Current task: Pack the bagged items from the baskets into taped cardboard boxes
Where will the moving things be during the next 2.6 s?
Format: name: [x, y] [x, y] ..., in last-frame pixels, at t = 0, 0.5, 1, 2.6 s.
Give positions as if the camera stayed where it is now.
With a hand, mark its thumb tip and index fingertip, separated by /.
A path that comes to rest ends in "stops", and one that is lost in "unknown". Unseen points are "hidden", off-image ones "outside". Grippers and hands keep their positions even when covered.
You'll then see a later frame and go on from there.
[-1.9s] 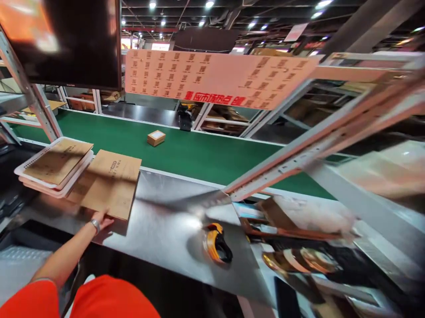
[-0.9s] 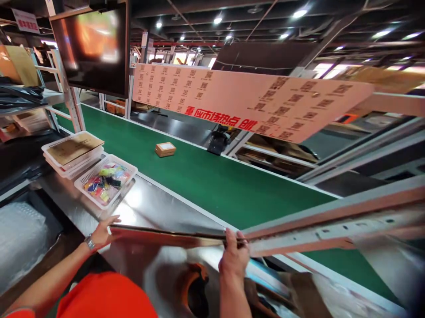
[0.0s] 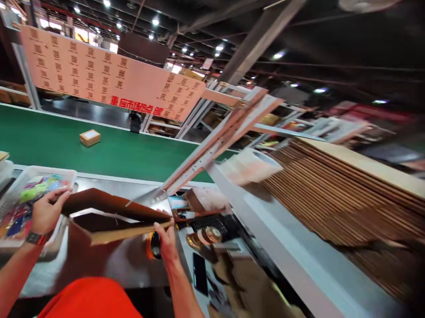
brown cardboard box: [116, 219] [113, 231] [117, 233] [112, 233]
left hand: [70, 192]/[70, 190] [86, 193]/[85, 192] [83, 212]/[90, 205] unknown

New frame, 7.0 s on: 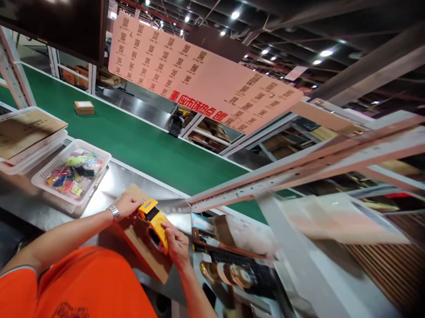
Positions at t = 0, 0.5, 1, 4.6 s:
brown cardboard box: [143, 234] [136, 232] [139, 230] [128, 211]
yellow and black tape dispenser: [154, 224] [150, 223] [151, 224] [173, 254]
left hand: [148, 202]/[140, 214] [115, 186]/[112, 193] [130, 196]/[119, 204] [121, 197]/[119, 203]
right hand: [164, 228]/[156, 224] [152, 234]/[151, 222] [152, 233]/[150, 220] unknown

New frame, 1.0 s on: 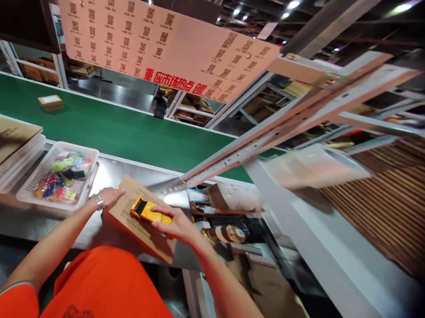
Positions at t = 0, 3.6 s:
brown cardboard box: [139, 221] [125, 206]
yellow and black tape dispenser: [149, 213] [175, 236]
left hand: [125, 190]/[115, 200] [115, 194]/[115, 200]

